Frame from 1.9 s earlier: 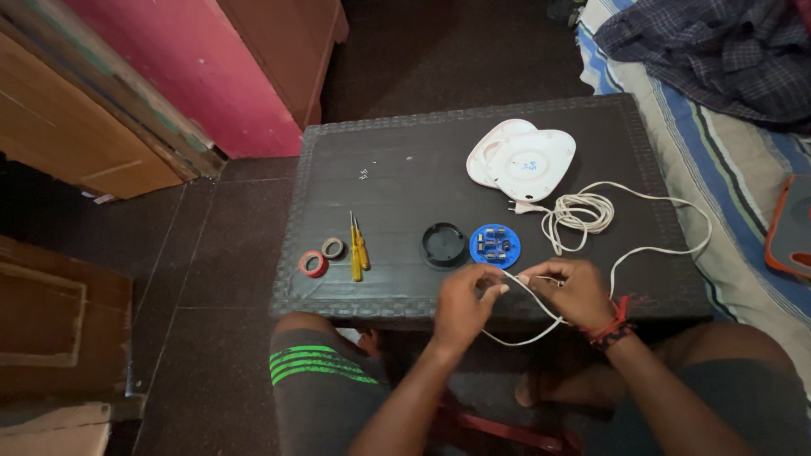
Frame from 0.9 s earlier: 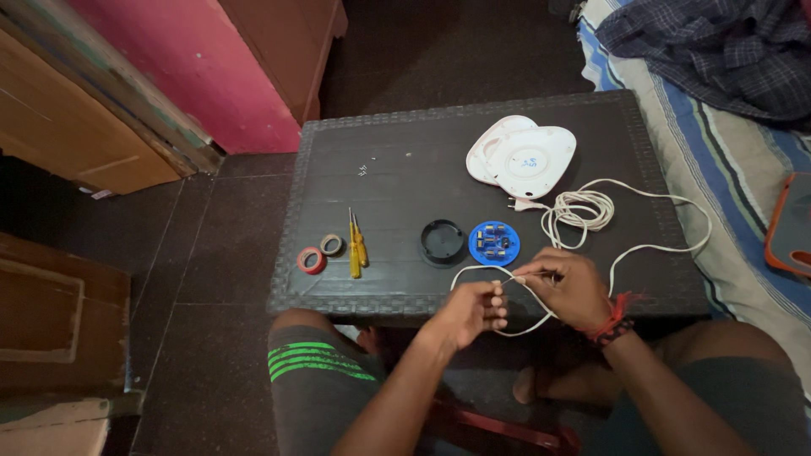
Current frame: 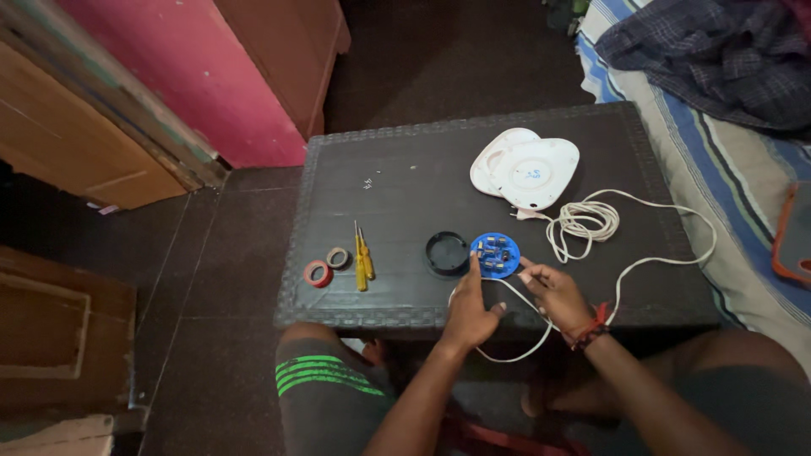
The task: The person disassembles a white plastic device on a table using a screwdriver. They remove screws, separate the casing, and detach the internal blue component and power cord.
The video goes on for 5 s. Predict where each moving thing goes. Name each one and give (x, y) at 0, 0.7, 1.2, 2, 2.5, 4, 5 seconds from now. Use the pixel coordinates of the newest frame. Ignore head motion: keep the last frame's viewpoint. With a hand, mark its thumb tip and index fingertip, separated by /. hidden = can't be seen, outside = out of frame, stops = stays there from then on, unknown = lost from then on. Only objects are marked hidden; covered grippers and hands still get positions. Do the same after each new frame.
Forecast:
round blue socket component: (495, 255) (499, 274) (491, 280) (489, 281) (487, 282) (492, 286) (464, 274)
left hand: (504, 307)/(469, 253) (497, 306)/(474, 262) (486, 290)/(473, 265) (496, 281)/(477, 254) (494, 282)/(478, 259) (504, 284)/(479, 264) (471, 269)/(446, 259)
right hand: (526, 277)/(522, 284) (531, 281)/(526, 280) (524, 283)/(519, 283) (521, 289)/(519, 281) (520, 288)/(518, 281) (520, 290)/(521, 285) (527, 294)/(515, 276)

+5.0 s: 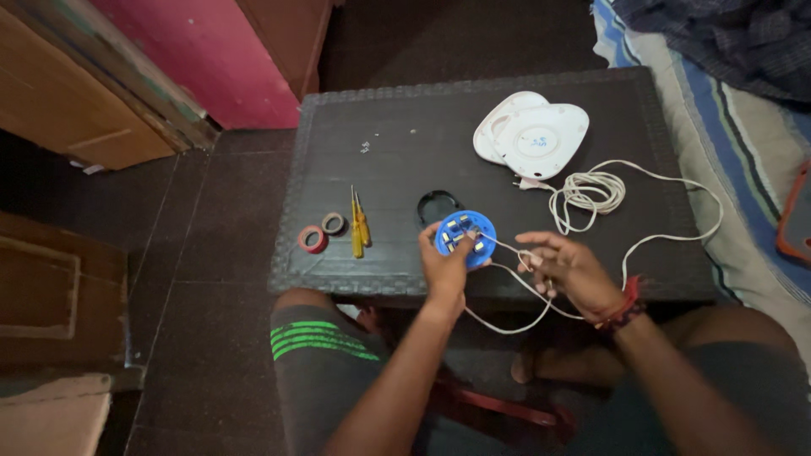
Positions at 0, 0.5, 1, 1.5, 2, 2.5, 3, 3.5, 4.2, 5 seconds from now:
left hand: (473, 234)/(447, 224) (488, 250)/(468, 221) (508, 271)/(499, 257) (497, 266)/(509, 263) (502, 265)/(503, 261) (495, 266)/(488, 264) (496, 260)/(491, 258) (491, 253)/(490, 268) (498, 256)/(498, 250) (488, 260)/(488, 267)
right hand: (531, 260)/(519, 241) (522, 277)/(512, 262) (515, 275)/(512, 260) (510, 276)/(503, 261) (511, 274)/(503, 268) (511, 279)/(508, 275) (514, 265)/(512, 268) (517, 266)/(513, 269) (523, 261)/(517, 263) (512, 272)/(508, 264)

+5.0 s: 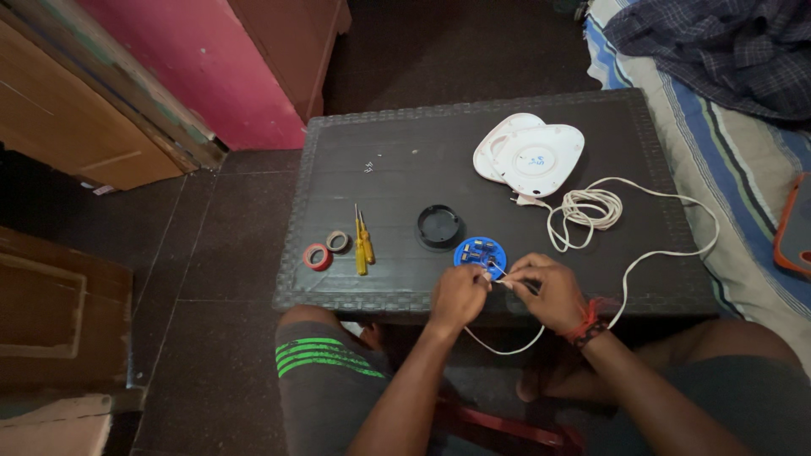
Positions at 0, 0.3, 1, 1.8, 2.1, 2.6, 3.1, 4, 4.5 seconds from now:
round blue socket component: (479, 257) (479, 257) (484, 260) (475, 258) (489, 260) (494, 266) (488, 266) (486, 264) (493, 260)
left hand: (487, 274)/(487, 281) (491, 270)/(489, 281) (474, 266)/(453, 244) (475, 264)/(465, 248) (486, 265)/(481, 246) (495, 266)/(483, 248) (491, 258)/(479, 249) (494, 261)/(475, 245) (504, 266)/(486, 245)
right hand: (511, 286)/(506, 277) (511, 284)/(507, 277) (513, 278)/(509, 277) (518, 268)/(508, 267) (535, 257)/(524, 257) (524, 266)/(522, 257) (523, 266)/(518, 255) (519, 272)/(516, 261) (518, 270)/(514, 264)

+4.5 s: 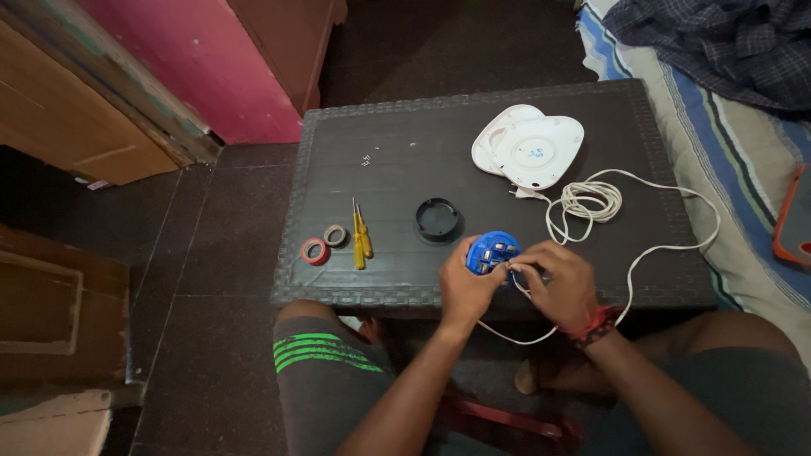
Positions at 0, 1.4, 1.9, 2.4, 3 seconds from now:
left hand: (504, 260)/(486, 239) (506, 265)/(493, 245) (505, 267)/(493, 253) stops
right hand: (518, 265)/(514, 258) (519, 268)/(517, 261) (516, 275)/(515, 266) (522, 273)/(520, 273) (523, 273)/(516, 268)

